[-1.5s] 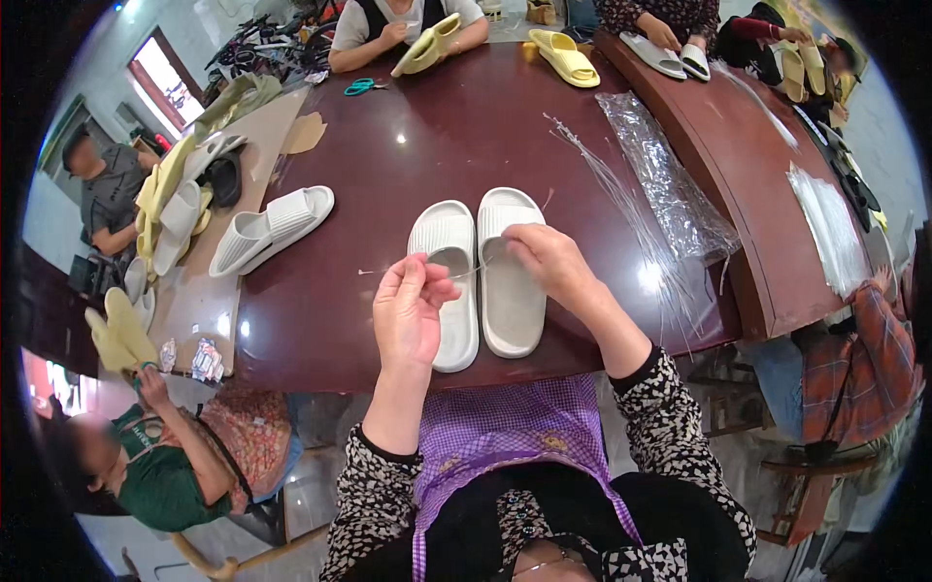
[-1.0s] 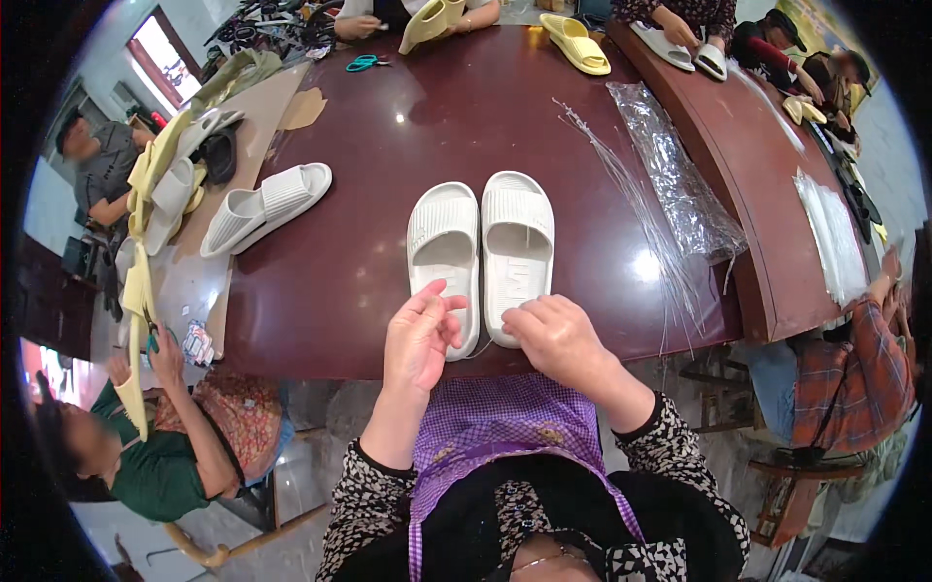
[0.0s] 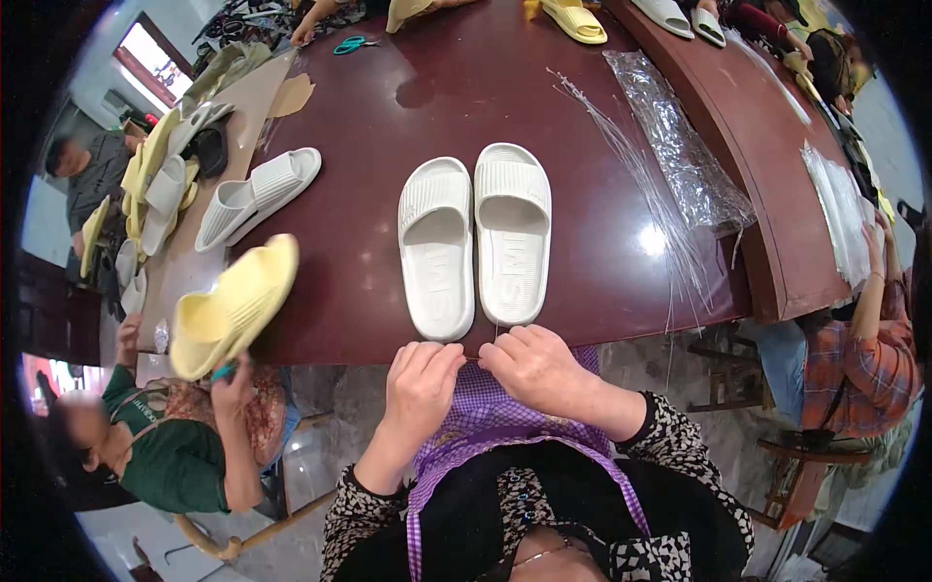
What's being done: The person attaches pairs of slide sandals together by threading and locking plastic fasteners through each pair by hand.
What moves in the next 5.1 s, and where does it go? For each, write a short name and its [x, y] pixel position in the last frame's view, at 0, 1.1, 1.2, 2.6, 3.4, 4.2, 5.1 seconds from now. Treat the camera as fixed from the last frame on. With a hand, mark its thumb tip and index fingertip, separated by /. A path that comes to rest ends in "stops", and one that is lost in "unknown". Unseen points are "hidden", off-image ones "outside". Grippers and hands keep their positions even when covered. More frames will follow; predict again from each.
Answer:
white slide sandal (left foot): [437, 249] [437, 249] [437, 249] [428, 228] [460, 262] stops
thin clear plastic fastener: [472, 358] [508, 235] [508, 235] [492, 173] [480, 182] [469, 192] [486, 179]
left hand: [458, 360]/[457, 349] [474, 237]/[470, 236] [474, 236]/[470, 235] [473, 245]/[475, 220] [473, 176]/[479, 177] [466, 174]/[471, 174] [408, 195]/[405, 181]
right hand: [494, 363]/[500, 360] [551, 157]/[559, 160] [548, 156]/[556, 158] [486, 146]/[481, 148] [505, 164]/[499, 161] [489, 181]/[491, 178] [521, 183]/[521, 169]

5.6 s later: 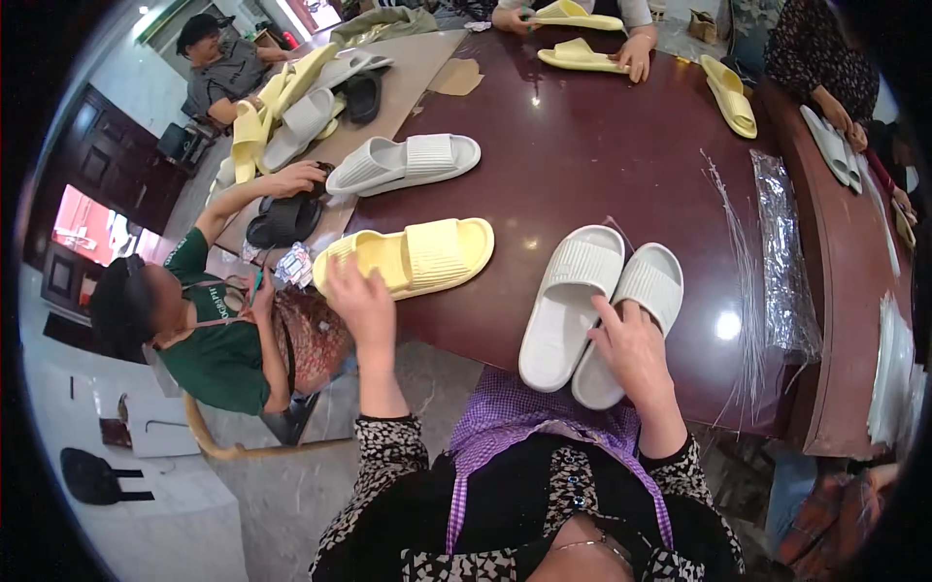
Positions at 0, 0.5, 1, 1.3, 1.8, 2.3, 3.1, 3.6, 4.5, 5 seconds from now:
white slide sandal (left foot): [569, 307] [627, 307] [878, 251] [881, 290] stops
white slide sandal (right foot): [632, 320] [694, 288] [891, 299] [890, 326] stops
yellow slide sandal (left foot): [371, 263] [368, 261] [406, 244] [500, 251] [489, 257] [533, 286] stops
yellow slide sandal (right foot): [438, 252] [438, 252] [468, 221] [578, 247] [660, 296] [629, 321] stops
thin clear plastic fastener: [616, 226] [582, 208] hidden hidden hidden hidden hidden hidden hidden hidden
thin clear plastic fastener: hidden hidden hidden hidden hidden hidden hidden hidden [687, 386] [693, 361]
bundle of clear plastic fasteners: [743, 276] [743, 276] [743, 276] [743, 276] [743, 276] [743, 276] [730, 285] [722, 275] [726, 277] [729, 268]
left hand: [371, 271]/[351, 255] [358, 261]/[324, 247] [384, 256]/[364, 241] [484, 260]/[447, 232] [454, 272]/[422, 228] [525, 265]/[530, 223] [545, 308]/[553, 284] [629, 368]/[645, 350] [672, 394]/[674, 381] [677, 395]/[682, 398]
right hand: [599, 333]/[602, 302] [654, 301]/[658, 295] [849, 255]/[859, 237] [693, 304]/[691, 269] [725, 291]/[717, 271] [718, 269]/[727, 260] [725, 359]/[741, 355] [734, 328]/[741, 315] [728, 327]/[734, 313] [720, 321]/[726, 306]

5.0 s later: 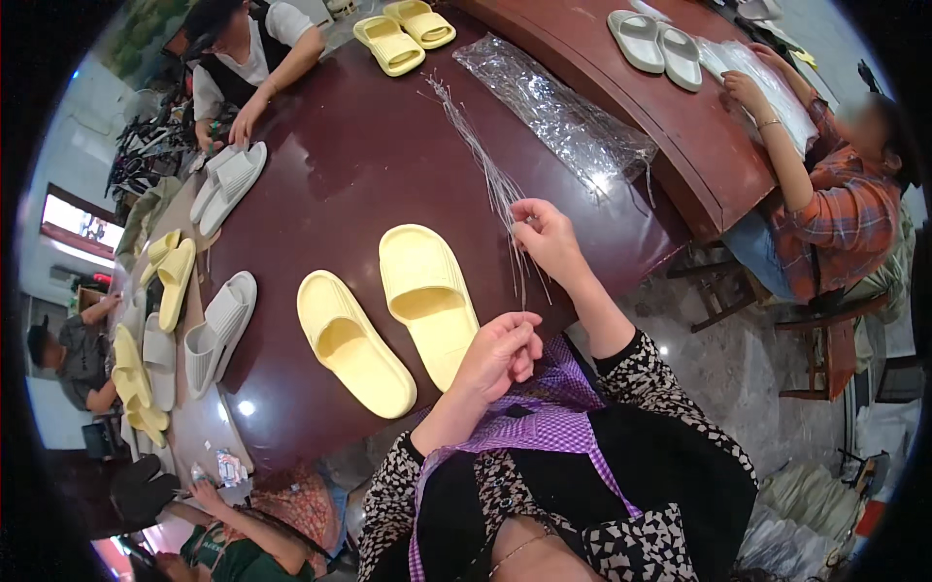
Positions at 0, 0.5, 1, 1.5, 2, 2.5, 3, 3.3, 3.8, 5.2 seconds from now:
thin clear plastic fastener: [520, 281] [471, 275] [445, 314] [416, 357] [441, 322] [456, 400] [463, 408] [431, 364] [432, 316] [384, 317]
bundle of clear plastic fasteners: [492, 175] [479, 181] [507, 162] [479, 172] stops
left hand: [526, 324]/[539, 318] [470, 351]/[485, 337] [370, 419]/[382, 397] [418, 382]/[436, 359] [421, 322]/[420, 306] [438, 406]/[431, 398] [453, 424]/[450, 418] [429, 383]/[427, 382] [408, 333]/[406, 342] [369, 326]/[361, 324]
right hand: [517, 225]/[514, 208] [498, 201]/[473, 191] [513, 165]/[495, 149] [430, 326]/[414, 324] [461, 328]/[452, 324] [465, 368]/[467, 374] [456, 373]/[460, 383] [427, 339]/[425, 348] [442, 239]/[446, 239] [327, 248]/[331, 248]

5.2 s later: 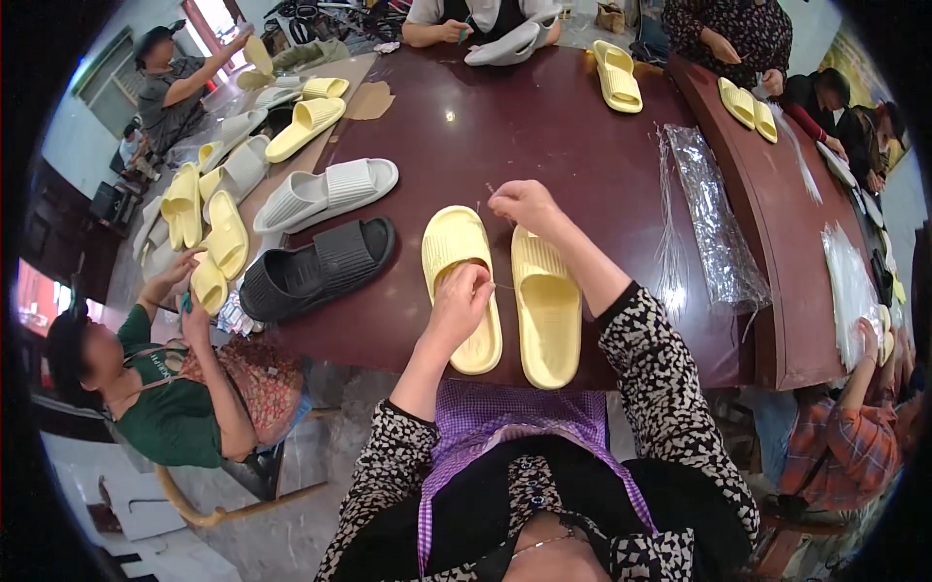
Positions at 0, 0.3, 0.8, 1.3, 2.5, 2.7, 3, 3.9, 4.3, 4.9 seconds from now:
yellow slide sandal (left foot): [460, 282] [461, 283] [479, 302] [479, 302] [479, 302] [479, 302] [479, 302] [479, 302] [475, 293] [734, 188]
yellow slide sandal (right foot): [546, 301] [546, 301] [546, 301] [546, 301] [546, 301] [546, 301] [546, 301] [546, 301] [541, 297] [792, 216]
black slide sandal (left foot): [282, 285] [282, 285] [282, 285] [282, 285] [282, 285] [282, 285] [282, 285] [282, 285] [289, 276] [290, 266]
thin clear plastic fastener: [504, 287] [462, 203] [491, 194] [512, 221] [506, 226] [507, 226] [505, 230] hidden hidden hidden
left hand: [489, 285]/[483, 279] [489, 285]/[483, 278] [473, 279]/[469, 261] [507, 218]/[513, 214] [502, 218]/[502, 217] [502, 219]/[502, 218] [497, 225]/[497, 223] [382, 261]/[373, 247] [274, 280]/[246, 282] [266, 270]/[243, 267]
right hand: [496, 200]/[495, 202] [468, 214]/[469, 212] [493, 205]/[489, 207] [516, 226]/[509, 228] [512, 231]/[512, 243] [512, 231]/[513, 243] [512, 234]/[511, 247] [528, 282]/[521, 273] [506, 298]/[505, 275] [766, 190]/[757, 194]

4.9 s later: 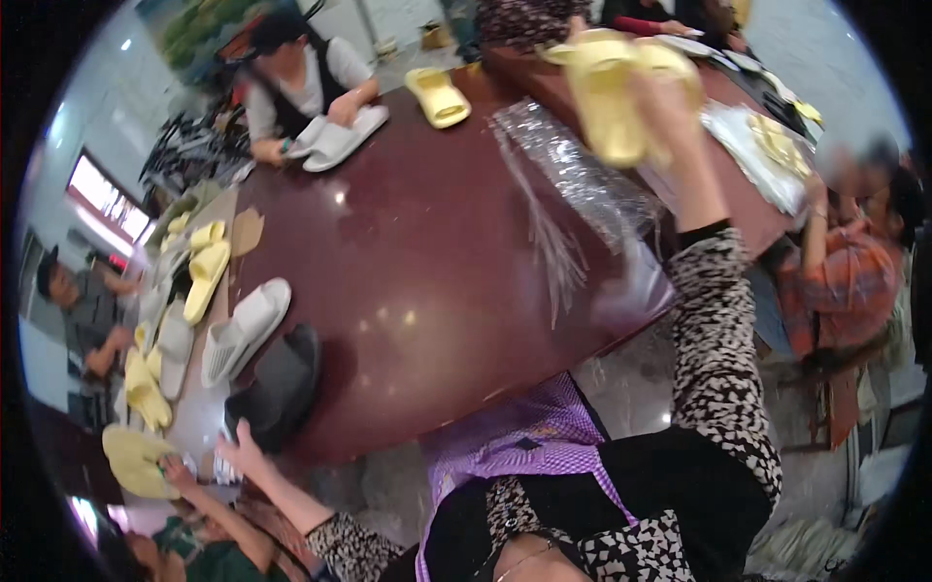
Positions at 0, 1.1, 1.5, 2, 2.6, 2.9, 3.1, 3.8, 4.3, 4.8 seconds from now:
yellow slide sandal (left foot): [606, 99] [672, 97] [672, 97] [672, 97] [672, 97] [672, 97] [672, 97] hidden hidden hidden
yellow slide sandal (right foot): [668, 87] [700, 119] [700, 119] [700, 119] [700, 119] [700, 119] [700, 119] [700, 119] hidden hidden
black slide sandal (left foot): [262, 410] [355, 388] [375, 339] stops
black slide sandal (right foot): [291, 370] [471, 314] [459, 333] stops
thin clear plastic fastener: hidden hidden hidden hidden hidden hidden hidden hidden [507, 235] [501, 209]
bundle of clear plastic fasteners: [542, 226] [542, 226] [542, 226] [542, 226] [528, 208] [522, 216] [522, 219] stops
left hand: [243, 426]/[223, 434] [312, 383]/[285, 346] [343, 345]/[322, 315] [364, 343]/[356, 323] [509, 224]/[509, 211] [509, 224]/[509, 214] [509, 226]/[508, 222] [513, 240]/[511, 237] [504, 210]/[501, 197] [496, 210]/[495, 203]
right hand: [633, 80]/[628, 91] [473, 223]/[467, 221] [494, 195]/[500, 185] [548, 201]/[551, 193] [520, 209]/[521, 199] [515, 215]/[518, 206] [528, 202]/[533, 192] [537, 181]/[535, 173] [526, 193]/[521, 185] [512, 210]/[504, 205]

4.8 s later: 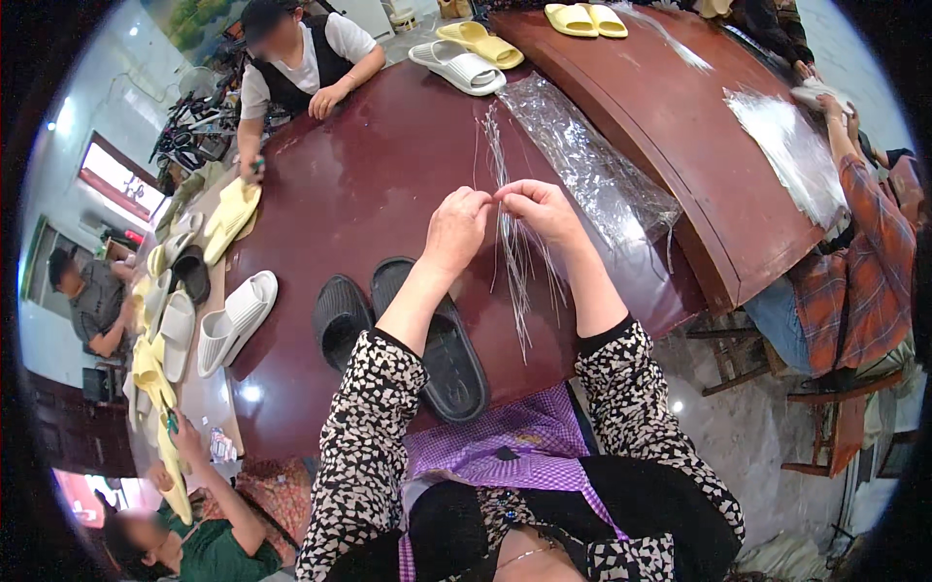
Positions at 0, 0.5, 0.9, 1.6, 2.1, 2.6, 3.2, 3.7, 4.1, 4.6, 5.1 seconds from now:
black slide sandal (left foot): [345, 327] [345, 327] [345, 327] [345, 327] [345, 327] [345, 327] [345, 327] [353, 348] [355, 349] [372, 375] [372, 375]
thin clear plastic fastener: [492, 202] [455, 240] [419, 345] [442, 426] [439, 410] [419, 337] [425, 332] [343, 236] [322, 262] [338, 274] [351, 275]
left hand: [486, 205]/[486, 196] [436, 254]/[430, 250] [423, 353]/[418, 351] [434, 443]/[426, 435] [425, 425]/[419, 422] [398, 344]/[396, 343] [387, 335]/[384, 332] [386, 331]/[382, 325] [385, 330]/[380, 321] [339, 286]/[337, 273] [344, 287]/[349, 283]
right hand: [506, 204]/[497, 197] [497, 212]/[489, 200] [436, 343]/[425, 336] [449, 412]/[459, 428] [449, 378]/[466, 386] [433, 308]/[458, 308] [426, 248]/[436, 242] [352, 238]/[353, 239] [336, 269]/[340, 270] [341, 273]/[341, 276] [361, 269]/[358, 269]

